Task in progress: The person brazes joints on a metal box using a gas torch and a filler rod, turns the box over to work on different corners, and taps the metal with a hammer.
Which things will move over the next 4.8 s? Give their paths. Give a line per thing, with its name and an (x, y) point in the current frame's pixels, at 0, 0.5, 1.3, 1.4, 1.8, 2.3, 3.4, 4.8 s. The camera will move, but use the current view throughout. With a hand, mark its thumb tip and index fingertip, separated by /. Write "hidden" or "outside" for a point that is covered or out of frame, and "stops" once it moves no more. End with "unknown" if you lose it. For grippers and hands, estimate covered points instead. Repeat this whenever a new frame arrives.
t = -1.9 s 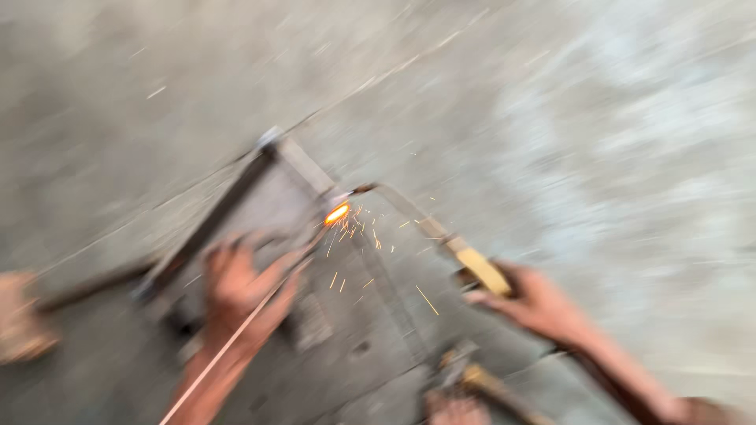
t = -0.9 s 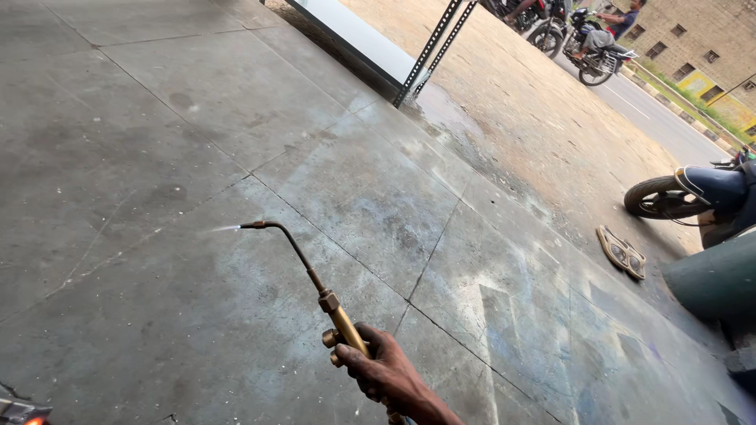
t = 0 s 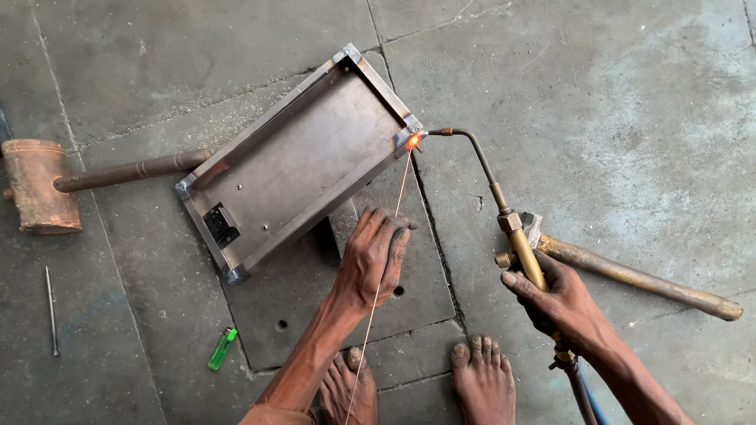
right hand: (505, 278)/(512, 275) (507, 282)/(521, 284) (508, 277)/(520, 278) (507, 276)/(522, 282) (509, 277)/(521, 279) (505, 278)/(525, 279) (509, 284)/(528, 281) (511, 288)/(537, 282)

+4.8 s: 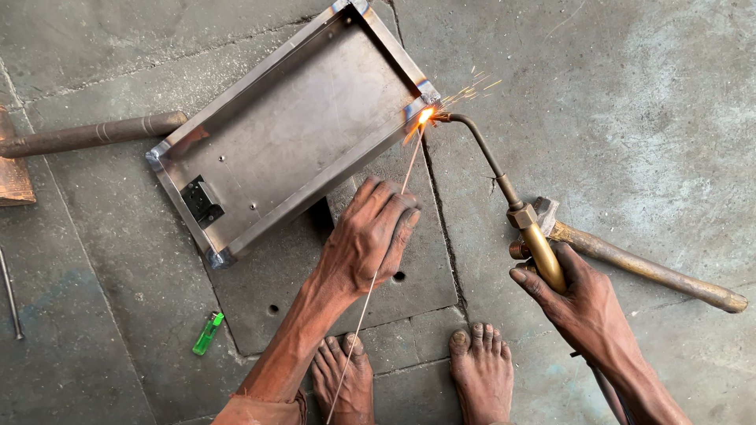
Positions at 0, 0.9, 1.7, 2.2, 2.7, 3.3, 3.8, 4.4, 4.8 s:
brass gas torch: (522, 216) (519, 215) (521, 213) (524, 210) (525, 210) (648, 187) (740, 179) outside outside
thin copper filler rod: (374, 279) (314, 261) (311, 261) (310, 261) (308, 261) (291, 246) (254, 197) (227, 112) (227, 107)
shallow rectangular metal box: (291, 129) (291, 129) (291, 129) (291, 129) (291, 129) (291, 129) (237, 143) (207, 84) (212, 81)
steel-headed hammer: (621, 259) (621, 259) (621, 259) (621, 259) (621, 259) (621, 259) (621, 259) (617, 200) outside
left hand: (412, 216)/(410, 207) (336, 195)/(367, 197) (332, 195)/(363, 197) (332, 195)/(362, 195) (330, 197)/(360, 198) (314, 175)/(312, 164) (264, 162)/(226, 121) (212, 65)/(201, 49) (219, 54)/(203, 14)
right hand: (517, 276)/(541, 269) (513, 275)/(542, 264) (517, 273)/(544, 264) (518, 271)/(543, 258) (521, 271)/(544, 257) (633, 248)/(663, 268) (684, 190)/(697, 202) (611, 238)/(619, 181) (689, 47)/outside

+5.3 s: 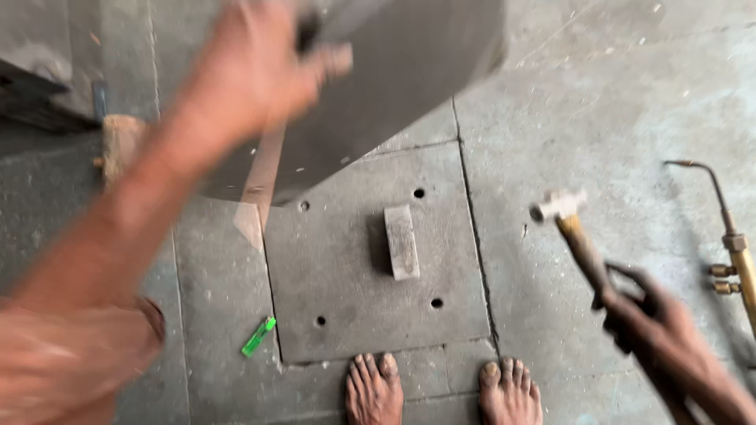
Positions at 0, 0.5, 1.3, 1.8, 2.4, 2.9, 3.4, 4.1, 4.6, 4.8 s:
brass gas torch: (736, 243) (736, 243) (595, 106) (357, 128) (526, 192) (561, 315) (583, 324) (586, 325) (562, 366) (539, 345)
thin copper filler rod: (266, 165) (276, 147) (180, 260) (279, 235) (217, 307) (188, 357) (220, 339) (216, 399) (197, 350) (199, 342)
shallow rectangular metal box: (354, 83) (380, 144) (375, 177) stops
steel-headed hammer: (597, 277) (586, 354) stops
large wooden mallet: (123, 148) (123, 148) (123, 148) (129, 205) (137, 235) (153, 265) stops
left hand: (343, 68)/(309, 40) (337, 128)/(327, 139) (233, 203)/(250, 205) (247, 165)/(255, 170) (230, 257)/(224, 243) (264, 297)/(293, 283) (296, 288)/(315, 279) (265, 364)/(281, 361) (246, 319)/(265, 317) (252, 311)/(271, 309)
right hand: (605, 299)/(611, 278) (615, 353)/(622, 349) (574, 190)/(594, 176) (419, 156)/(448, 146) (564, 242)/(557, 257) (594, 372)/(610, 357) (606, 372)/(612, 359) (609, 389)/(623, 376) outside/(596, 368) (616, 407)/(590, 353)

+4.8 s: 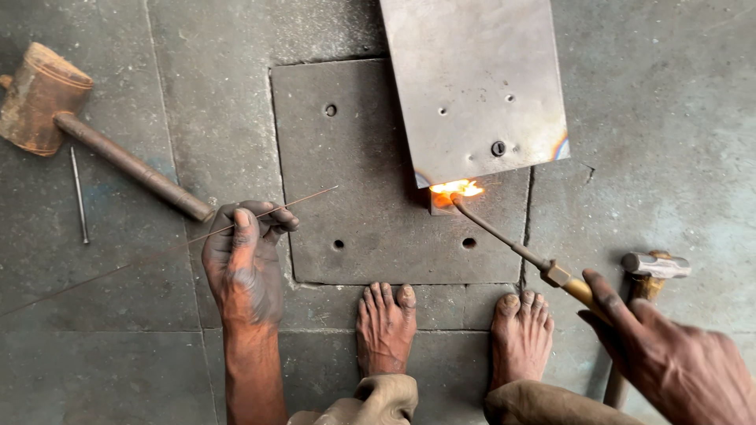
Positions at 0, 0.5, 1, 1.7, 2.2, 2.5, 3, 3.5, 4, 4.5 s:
brass gas torch: (555, 275) (566, 273) (602, 251) (650, 276) (623, 271) (608, 272) (565, 269) (548, 273) (570, 277) (552, 274)
thin copper filler rod: (171, 250) (182, 249) (154, 266) (190, 242) (203, 257) (216, 272) (277, 302) (333, 303) (309, 303) (341, 300)
left hand: (241, 213)/(266, 211) (248, 213)/(276, 212) (225, 224)/(252, 221) (249, 218)/(269, 217) (305, 226)/(308, 220) (340, 228)/(336, 220) (413, 221)/(405, 207) (422, 218)/(418, 207) (431, 219)/(423, 205) (427, 214)/(420, 203)
right hand: (605, 338)/(601, 288) (626, 338)/(616, 287) (599, 298)/(605, 286) (629, 309)/(637, 325) (611, 306)/(611, 312) (598, 307)/(596, 313) (566, 308)/(570, 307) (549, 310)/(562, 313) (576, 321)/(574, 310) (553, 309)/(563, 313)

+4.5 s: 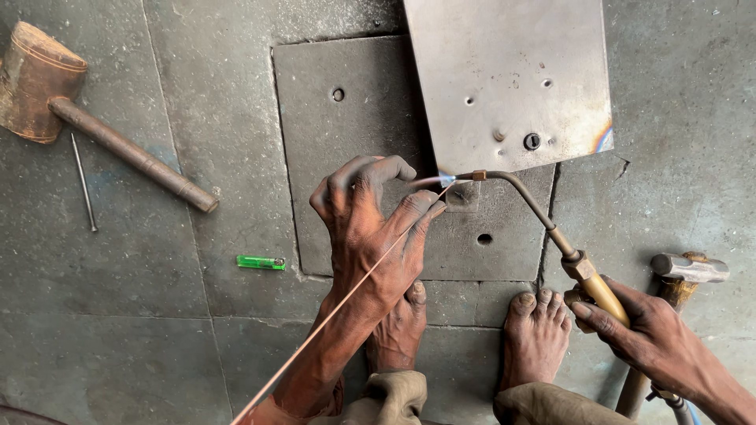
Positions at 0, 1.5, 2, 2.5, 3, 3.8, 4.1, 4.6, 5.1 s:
brass gas torch: (579, 267) (600, 265) (591, 266) (584, 265) stops
thin copper filler rod: (343, 302) (220, 277) (235, 280) (241, 279) stops
left hand: (441, 209)/(434, 198) (380, 217)/(371, 205) (391, 225)/(382, 214) stops
right hand: (575, 306)/(586, 308) (599, 328)/(614, 309) (600, 308)/(596, 291) (596, 307)/(598, 296) (589, 311)/(596, 300) (592, 309)/(604, 299) (593, 312)/(601, 300) (583, 325)/(603, 302) (584, 323)/(609, 305)

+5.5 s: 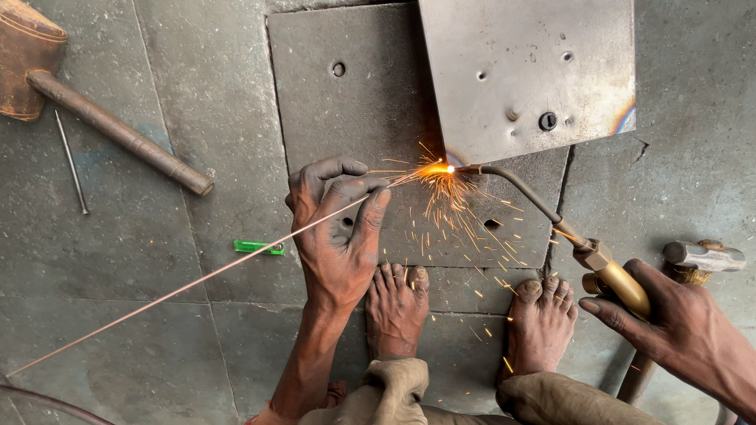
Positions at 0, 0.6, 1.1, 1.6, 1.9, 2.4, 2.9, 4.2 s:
thin copper filler rod: (222, 269) (214, 255) (216, 250) (218, 250) stops
right hand: (595, 310)/(619, 292) (596, 312)/(628, 295) (602, 311)/(635, 293) (596, 316)/(629, 299) (597, 316)/(631, 300) (600, 316)/(633, 300) (597, 309)/(637, 298) (606, 315)/(641, 305)

